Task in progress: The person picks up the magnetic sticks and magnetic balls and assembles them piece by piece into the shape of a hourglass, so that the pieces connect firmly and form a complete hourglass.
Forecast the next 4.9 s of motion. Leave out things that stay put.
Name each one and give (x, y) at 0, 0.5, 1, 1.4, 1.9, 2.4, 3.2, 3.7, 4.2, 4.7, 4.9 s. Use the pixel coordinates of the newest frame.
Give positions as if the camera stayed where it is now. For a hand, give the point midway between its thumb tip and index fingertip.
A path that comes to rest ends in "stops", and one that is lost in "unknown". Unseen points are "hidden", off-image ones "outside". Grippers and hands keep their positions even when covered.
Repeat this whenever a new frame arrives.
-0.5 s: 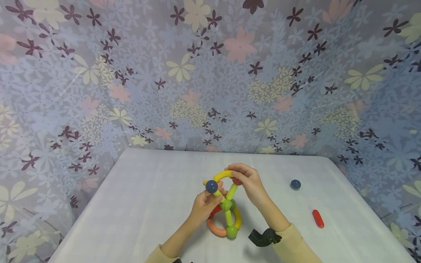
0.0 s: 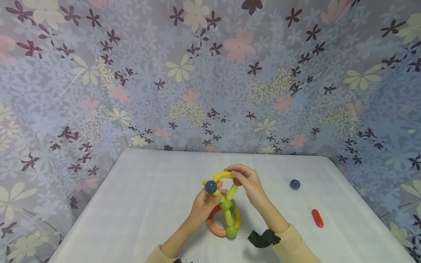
yellow curved magnetic stick: (223, 175) (220, 175) (219, 175) (219, 175) (219, 175) (216, 176) (210, 181) stops
red straight magnetic stick: (317, 218) (317, 218) (317, 218) (317, 218) (317, 218) (315, 216) (312, 213) (279, 194) (244, 188) (229, 196) (229, 196)
left hand: (227, 188) (229, 193) (232, 195) (232, 197) (232, 198) (230, 196) (231, 200) (232, 199) (231, 198) stops
right hand: (234, 170) (231, 169) (230, 168) (252, 171) (281, 182) (314, 201) (318, 209) (282, 191) (248, 187) (233, 196) (232, 196)

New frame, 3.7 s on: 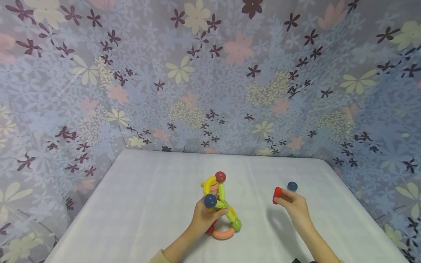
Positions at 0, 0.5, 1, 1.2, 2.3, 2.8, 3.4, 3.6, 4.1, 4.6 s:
red straight magnetic stick: (277, 195) (243, 189) (228, 197) stops
dark blue magnetic ball: (292, 187) (292, 187) (292, 187) (292, 187) (292, 187) (292, 187) (292, 187) (292, 187) (292, 187) (268, 174)
right hand: (280, 193) (246, 189) (231, 197) (231, 198) (230, 199) (247, 187) (297, 179) (296, 182) (296, 183) (272, 172)

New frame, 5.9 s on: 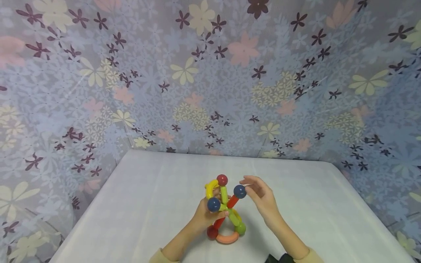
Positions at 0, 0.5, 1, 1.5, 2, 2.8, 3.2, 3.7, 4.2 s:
right hand: (248, 181) (231, 180) (225, 185) (224, 190) (235, 174) (241, 171) (241, 171) (242, 172) (237, 176)

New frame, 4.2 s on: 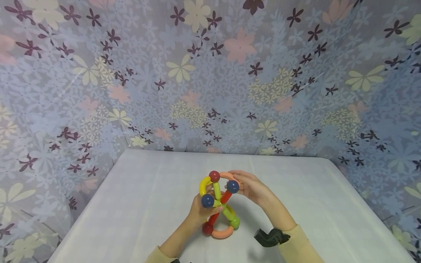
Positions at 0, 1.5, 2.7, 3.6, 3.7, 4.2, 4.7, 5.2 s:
yellow curved magnetic stick: (203, 185) (203, 184) (203, 186) (200, 187) (200, 187) (196, 192) (197, 197) (199, 202)
red straight magnetic stick: (226, 197) (227, 198) (230, 199) (228, 198) (228, 198) (223, 196) (223, 194) (219, 191)
dark blue magnetic ball: (233, 186) (236, 190) (241, 192) (240, 190) (240, 190) (233, 185) (231, 182) (223, 177)
pink curved magnetic stick: (228, 175) (230, 174) (231, 175) (229, 176) (228, 176) (219, 174) (216, 174) (208, 174)
yellow curved magnetic stick: hidden hidden hidden hidden hidden (213, 186) (218, 192) (226, 192)
right hand: (234, 173) (233, 171) (239, 175) (224, 175) (223, 175) (219, 179) (231, 180) (229, 182)

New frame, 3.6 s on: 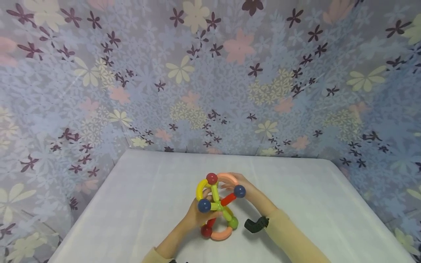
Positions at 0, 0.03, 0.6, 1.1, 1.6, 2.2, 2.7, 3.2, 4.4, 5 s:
yellow curved magnetic stick: (200, 188) (200, 188) (195, 193) (196, 199) (198, 203) (198, 203) (198, 203) (198, 204) (201, 203) (202, 202)
red straight magnetic stick: (228, 199) (227, 199) (223, 197) (223, 196) (218, 192) stops
dark blue magnetic ball: (239, 191) (239, 191) (233, 186) (230, 183) (223, 178) stops
pink curved magnetic stick: (228, 177) (228, 177) (219, 175) (216, 175) (207, 175) stops
yellow curved magnetic stick: hidden hidden (213, 187) (218, 193) (226, 193) (237, 186) (235, 189) (230, 191) stops
left hand: (227, 202) (226, 202) (222, 199) (222, 199) (221, 199) (223, 195) (226, 196) (226, 196) (217, 199) (212, 192)
right hand: (223, 176) (222, 176) (219, 180) (231, 181) (229, 183) (240, 182) (237, 182) (232, 179) stops

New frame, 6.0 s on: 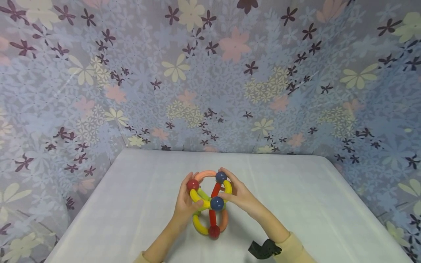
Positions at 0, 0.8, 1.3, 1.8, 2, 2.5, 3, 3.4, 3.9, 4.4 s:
colorful magnetic stick-and-ball structure: (210, 204) (211, 204) (211, 204) (217, 203) (219, 200) stops
yellow curved magnetic stick: (199, 199) (199, 200) (199, 200) (202, 191) (202, 186) (206, 173) stops
red straight magnetic stick: (216, 189) (216, 189) (217, 190) (226, 192) stops
dark blue magnetic ball: (221, 178) (221, 177) (222, 177) (234, 182) (236, 184) (235, 187) (236, 187) (236, 187) (234, 192) (235, 192)
pink curved magnetic stick: (205, 174) (205, 174) (207, 173) (221, 172) (225, 172) (231, 171) (232, 171) (234, 171) (235, 175) (235, 175)
yellow curved magnetic stick: (228, 191) (228, 191) (229, 192) (232, 198) (230, 198) (221, 194) (221, 194) (221, 194) (217, 195) (218, 196)
left hand: (204, 184) (203, 180) (205, 195) (224, 206) (224, 204) (222, 195) stops
right hand: (224, 179) (228, 172) (227, 173) (238, 177) (242, 179) (238, 187) (226, 192) stops

